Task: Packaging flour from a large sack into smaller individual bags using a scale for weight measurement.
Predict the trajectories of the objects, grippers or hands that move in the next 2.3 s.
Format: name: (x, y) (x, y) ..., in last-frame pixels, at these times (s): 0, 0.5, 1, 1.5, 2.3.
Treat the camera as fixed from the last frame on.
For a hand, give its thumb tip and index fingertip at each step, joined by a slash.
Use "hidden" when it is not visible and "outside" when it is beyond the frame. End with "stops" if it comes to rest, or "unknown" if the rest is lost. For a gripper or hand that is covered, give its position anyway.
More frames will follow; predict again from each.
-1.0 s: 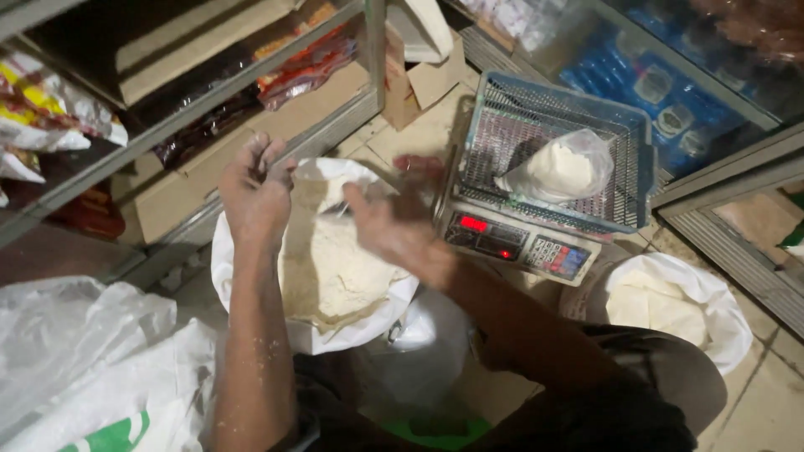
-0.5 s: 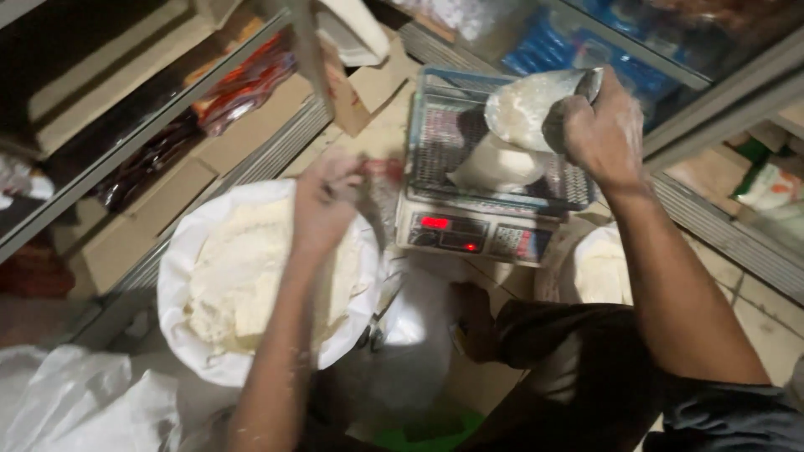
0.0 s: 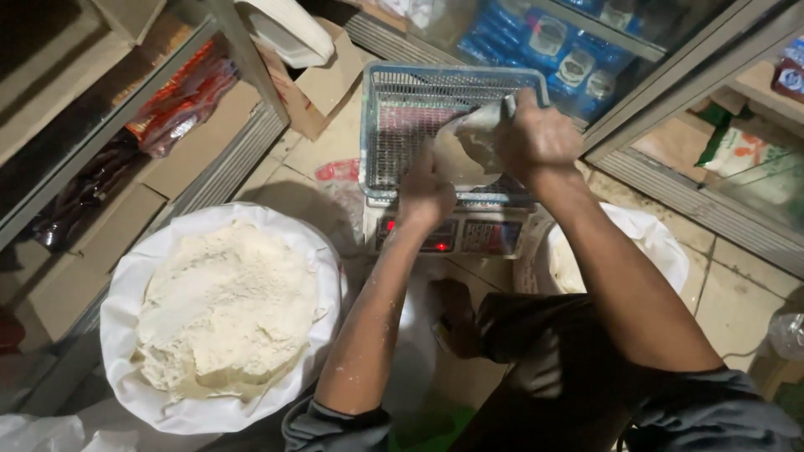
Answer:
metal flour scoop: (477, 138) (507, 129) (522, 125) (385, 150) (384, 170)
left hand: (432, 178)/(443, 154) (387, 212)/(373, 147) (279, 239)/(256, 195) (218, 233)/(193, 199) (264, 217)/(271, 206)
right hand: (509, 104)/(518, 113) (531, 129)/(526, 123) (540, 127)/(552, 118) (431, 141)/(435, 120) (439, 153)/(430, 141)

